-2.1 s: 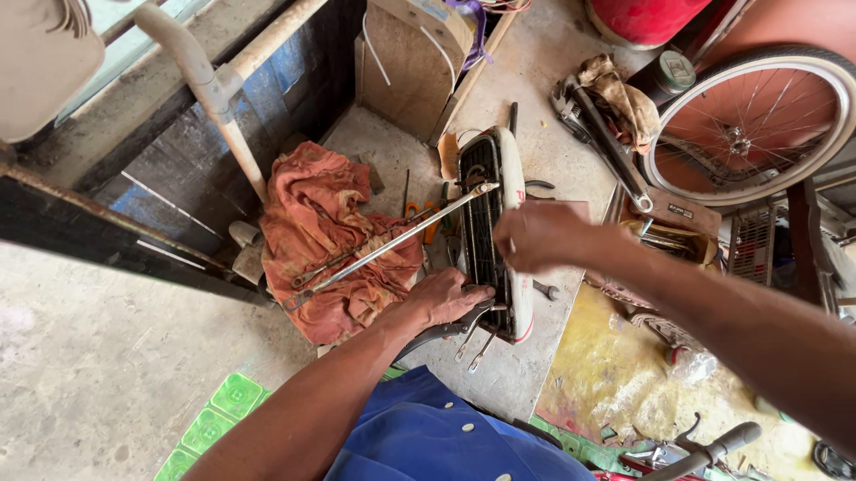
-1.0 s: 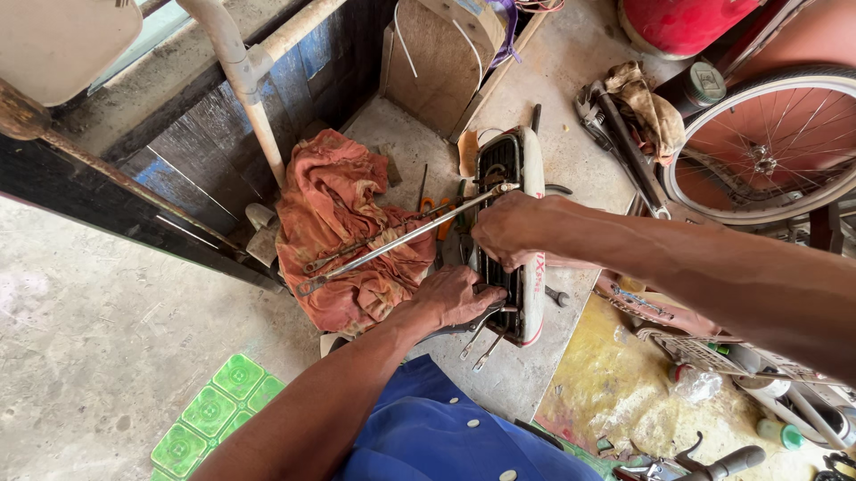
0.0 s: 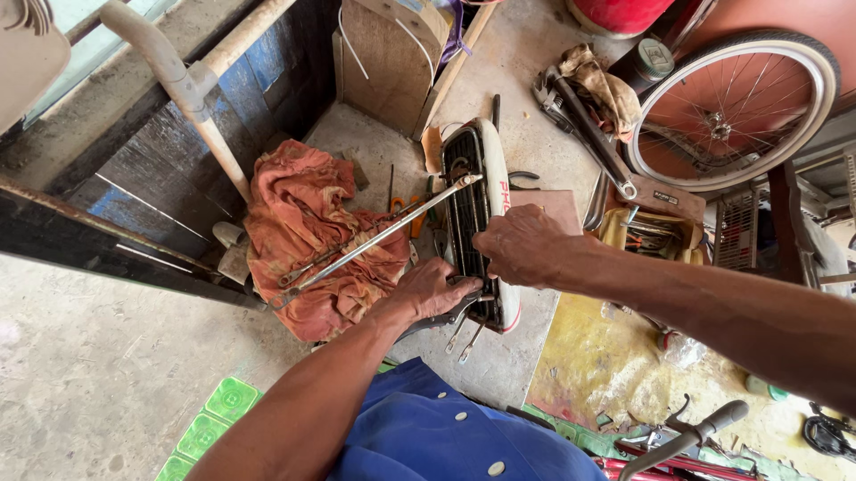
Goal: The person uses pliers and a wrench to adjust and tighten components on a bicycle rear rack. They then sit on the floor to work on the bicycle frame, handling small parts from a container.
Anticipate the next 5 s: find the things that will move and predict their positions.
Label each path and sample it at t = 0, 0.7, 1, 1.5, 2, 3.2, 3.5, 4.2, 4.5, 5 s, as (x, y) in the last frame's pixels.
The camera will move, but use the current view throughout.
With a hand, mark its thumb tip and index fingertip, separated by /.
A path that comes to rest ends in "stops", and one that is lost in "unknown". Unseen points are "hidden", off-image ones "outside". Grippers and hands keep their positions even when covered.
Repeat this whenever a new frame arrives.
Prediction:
bicycle rear rack with white padded seat: (480, 222) (479, 222) (479, 223) (477, 224) (477, 225) (487, 223) (494, 218) (494, 220) (494, 214) (507, 208)
locking pliers with black and orange handle: (443, 315) (438, 303) (435, 301) (427, 304) (426, 306) (431, 303) (434, 298) (469, 276) (491, 269) (544, 287)
small silver wrench: hidden (485, 238) (492, 231) (481, 227) hidden (549, 221) (532, 226) (542, 228) stops
left hand: (481, 286)/(446, 277) (471, 306)/(446, 297) (453, 313)/(426, 305) (419, 335)/(393, 338) (406, 331)/(391, 339) (443, 325)/(415, 324) (465, 302)/(434, 324) (501, 269)/(484, 275) (527, 248)/(524, 261) (561, 266)/(549, 294)
right hand: (494, 265)/(501, 254) (469, 250)/(488, 253) (482, 239)/(497, 250) (498, 268)/(489, 230) (475, 237)/(482, 257) (583, 207)/(574, 214) (546, 212)/(532, 221) (543, 250)/(520, 260) (534, 249)/(512, 263) (540, 320)/(580, 290)

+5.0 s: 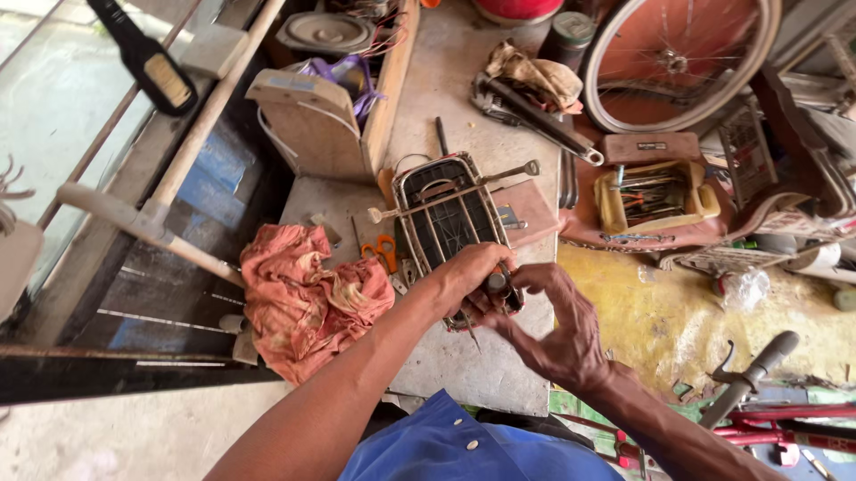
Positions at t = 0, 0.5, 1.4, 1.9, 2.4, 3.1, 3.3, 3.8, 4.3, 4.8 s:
bicycle rear rack with white padded seat: (451, 224) (456, 226) (466, 247) (464, 243) (465, 248) (468, 250) (467, 248) (469, 251) (462, 249) (439, 247)
locking pliers with black and orange handle: (499, 287) (528, 280) (538, 336) (540, 328) (532, 317) (537, 315) (535, 313) (535, 312) (489, 308) (462, 322)
left hand: (516, 261)/(519, 289) (541, 240)/(541, 255) (560, 289)/(537, 320) (558, 289)/(531, 302) (533, 334)/(551, 342) (545, 335)/(557, 347) (537, 326)/(558, 344) (544, 335)/(553, 348) (527, 334)/(542, 340) (477, 341)/(484, 360)
right hand: (491, 322)/(517, 283) (522, 290)/(538, 270) (532, 346)/(556, 335) (547, 352)/(542, 344) (557, 342)/(551, 373) (559, 344)/(558, 372) (561, 338)/(565, 370) (558, 344)/(559, 369) (527, 344)/(533, 356) (480, 335)/(479, 354)

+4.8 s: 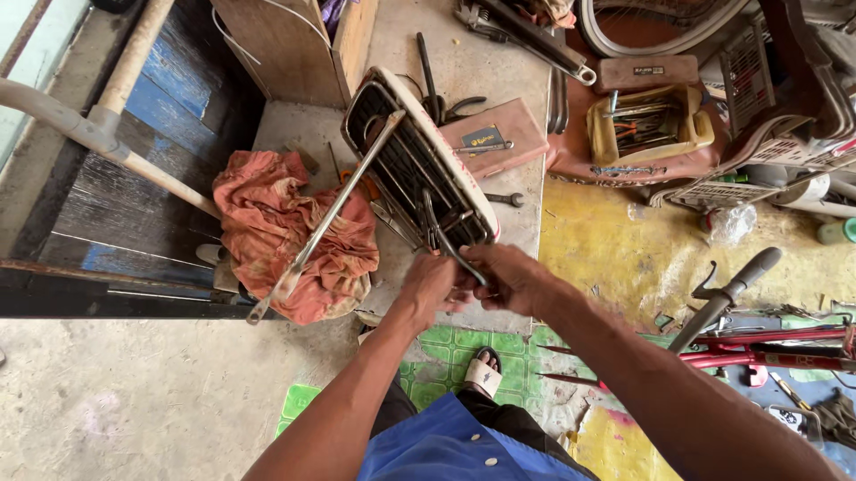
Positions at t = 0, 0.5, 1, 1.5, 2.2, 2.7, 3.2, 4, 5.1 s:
bicycle rear rack with white padded seat: (419, 163) (401, 179) (401, 179) (401, 179) (401, 179) (401, 179) (401, 179) (397, 213) (400, 201)
locking pliers with black and orange handle: (444, 243) (390, 287) (370, 296) (390, 300) (408, 277) (468, 301) (488, 288) (522, 308) (477, 283)
left hand: (460, 262)/(467, 281) (394, 263)/(401, 273) (361, 278)/(373, 279) (377, 280)/(393, 281) (390, 254)/(415, 256) (461, 269)/(489, 289) (305, 230)/(334, 240) (408, 147)/(406, 150) (459, 251)/(460, 276)
right hand: (462, 254)/(461, 272) (406, 336)/(415, 344) (448, 328)/(454, 313) (462, 335)/(468, 318) (491, 297)/(480, 319) (468, 326)/(436, 324) (488, 300)/(447, 289) (514, 314)/(480, 315) (458, 269)/(456, 290)

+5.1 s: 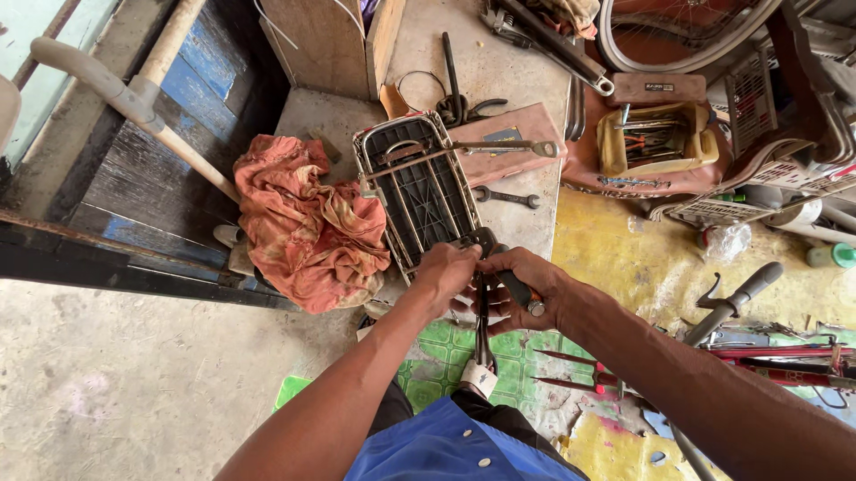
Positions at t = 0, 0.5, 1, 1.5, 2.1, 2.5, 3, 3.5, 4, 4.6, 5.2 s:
locking pliers with black and orange handle: (498, 278) (500, 273) (504, 270) (508, 269) (510, 268) (510, 257) (482, 244) (477, 250) (475, 244) (466, 248) (463, 248)
left hand: (480, 246)/(477, 271) (481, 246)/(483, 272) (480, 242)/(485, 271) (481, 240)/(488, 272) (482, 222)/(475, 230) (555, 357)/(535, 245) (560, 293)/(552, 242) (567, 291)/(556, 248) (563, 282)/(551, 243) (549, 268)/(542, 255) (561, 270)/(544, 261)
right hand: (480, 263)/(477, 284) (482, 261)/(480, 282) (484, 259)/(480, 278) (485, 258)/(484, 278) (482, 249)/(485, 272) (479, 225)/(472, 258) (494, 219)/(481, 246) (493, 229)/(481, 252) (502, 227)/(486, 243) (506, 242)/(492, 248) (509, 242)/(491, 248)

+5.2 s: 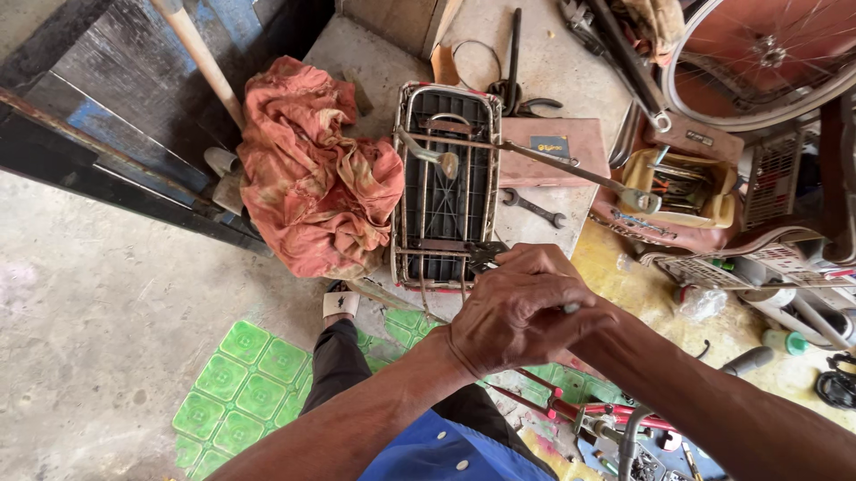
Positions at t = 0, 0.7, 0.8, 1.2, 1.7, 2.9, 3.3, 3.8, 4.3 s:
bicycle rear rack with white padded seat: (447, 187) (447, 185) (447, 185) (447, 187) (449, 190) (470, 204) (468, 200) (472, 200) (483, 207)
locking pliers with black and orange handle: (490, 257) (488, 256) (489, 254) (489, 256) (485, 257) (554, 286) (549, 285) (508, 273) (462, 255)
small silver wrench: (547, 159) (547, 159) (547, 159) (547, 159) (547, 159) (547, 159) (547, 159) (554, 161) (512, 245)
left hand: (615, 324)/(598, 308) (588, 284)/(576, 283) (588, 281)/(580, 282) (586, 275)/(565, 293) (598, 281)/(571, 294) (584, 280)/(566, 266) (563, 284)/(547, 257) (528, 274)/(520, 268) (478, 256)/(472, 240)
right hand: (534, 260)/(508, 258) (526, 253)/(500, 263) (526, 253)/(499, 262) (522, 251)/(496, 265) (516, 246)/(492, 265) (565, 229)/(551, 241) (561, 155)/(558, 147) (556, 169)/(554, 161) (539, 251)/(527, 257)

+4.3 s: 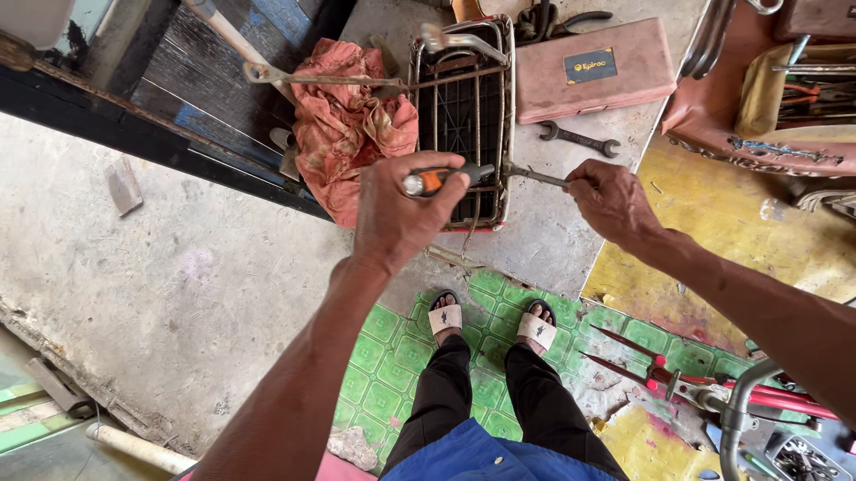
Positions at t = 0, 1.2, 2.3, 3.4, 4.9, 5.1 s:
locking pliers with black and orange handle: (448, 179) (437, 180) (379, 182) (367, 177) (381, 181) (382, 184)
small silver wrench: (542, 178) (504, 179) (491, 179) (484, 174) (492, 164) (492, 161)
left hand: (461, 177)/(460, 165) (411, 205)/(413, 188) (406, 196)/(392, 180) (419, 192)/(419, 175) (435, 190)/(432, 179) (438, 188)/(435, 178)
right hand: (579, 182)/(569, 192) (519, 179)/(523, 181) (502, 177)/(509, 183) (491, 167)/(511, 172) (485, 176)/(507, 169) (487, 174)/(506, 168)

